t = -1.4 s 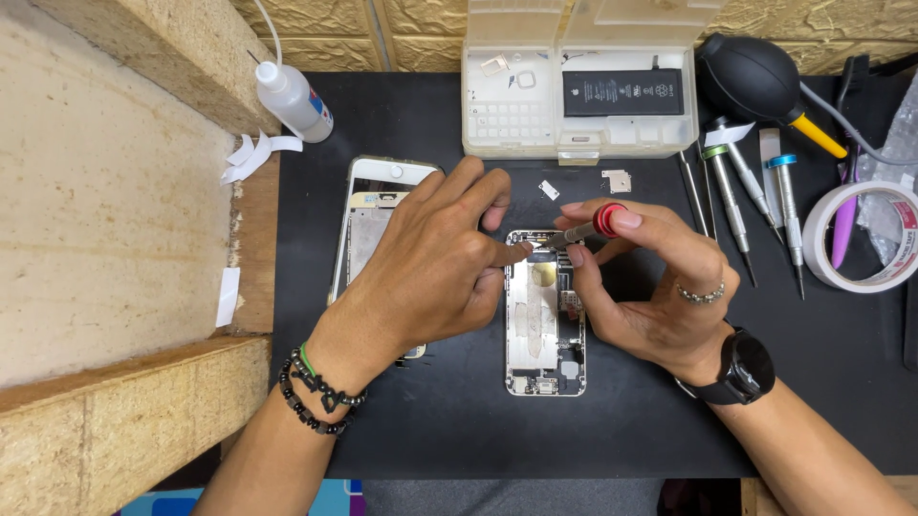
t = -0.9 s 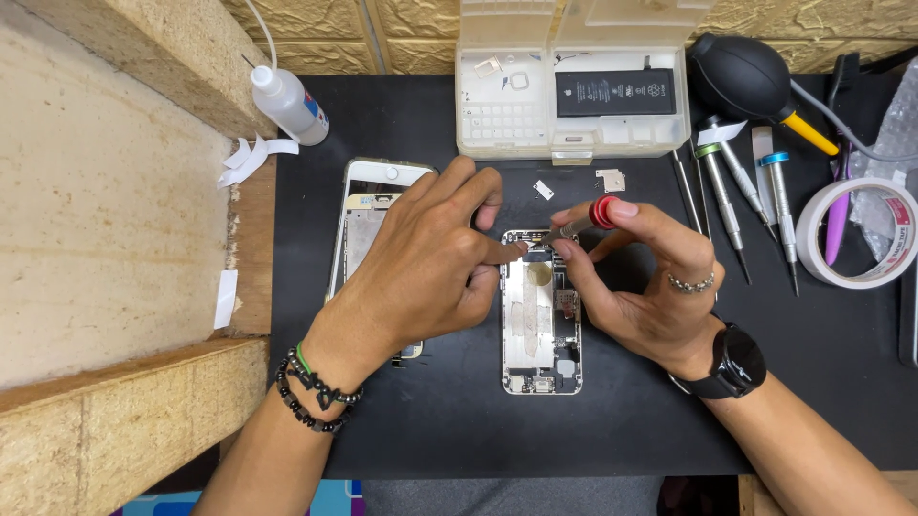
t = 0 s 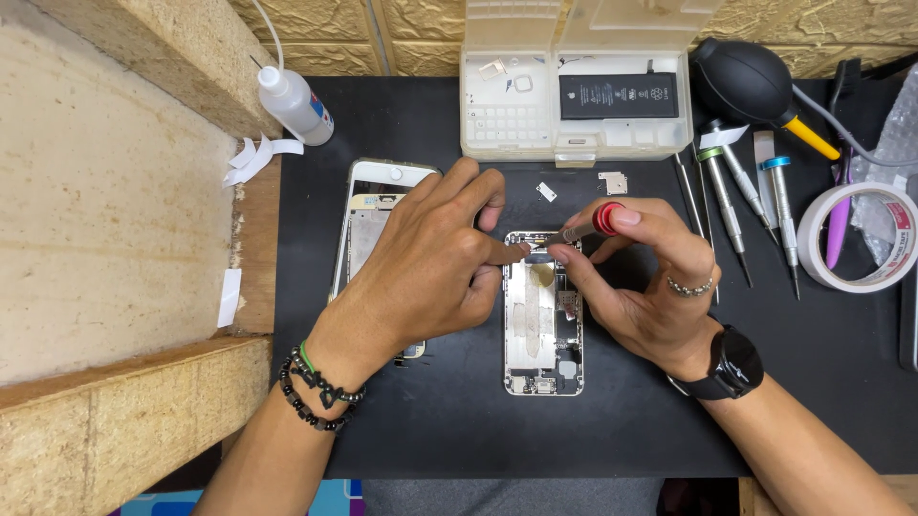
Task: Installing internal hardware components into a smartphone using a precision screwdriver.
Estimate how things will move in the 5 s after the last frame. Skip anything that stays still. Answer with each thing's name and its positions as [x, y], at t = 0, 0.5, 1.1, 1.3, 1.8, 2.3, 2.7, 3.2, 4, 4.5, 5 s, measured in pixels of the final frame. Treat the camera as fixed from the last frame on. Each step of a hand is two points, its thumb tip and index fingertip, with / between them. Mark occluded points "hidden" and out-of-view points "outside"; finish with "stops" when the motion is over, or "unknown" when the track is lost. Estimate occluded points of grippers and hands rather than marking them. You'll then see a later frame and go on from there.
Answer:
right hand: [561, 243]/[626, 220] [563, 241]/[618, 217] [561, 241]/[621, 219] [564, 238]/[622, 215] [555, 241]/[620, 220] [560, 238]/[622, 215] [555, 247]/[592, 223] [547, 242]/[607, 219] [561, 236]/[631, 214] [571, 233]/[630, 206] [568, 234]/[626, 208]

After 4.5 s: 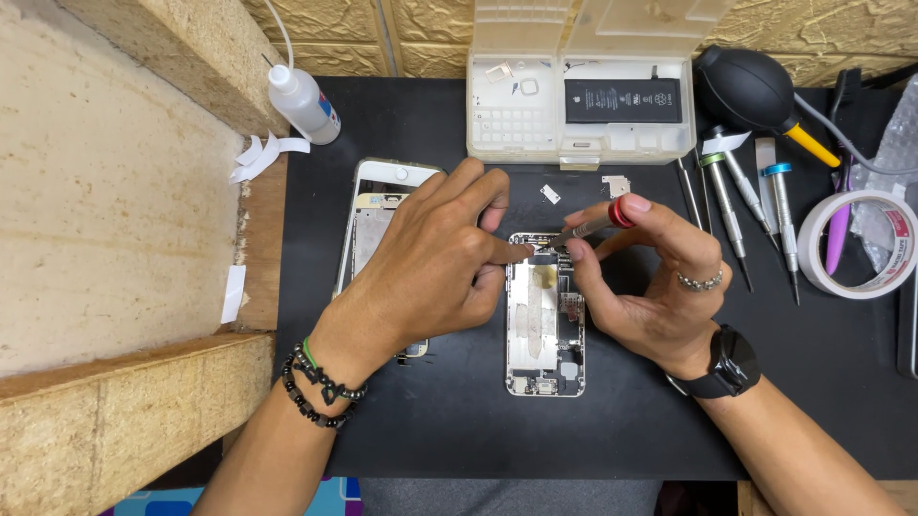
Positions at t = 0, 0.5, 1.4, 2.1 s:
red-capped precision screwdriver: [594, 225] [593, 230] [594, 227] [612, 231]
right hand: [576, 235]/[636, 208] [573, 236]/[633, 210] [568, 239]/[632, 213] [579, 236]/[656, 208]

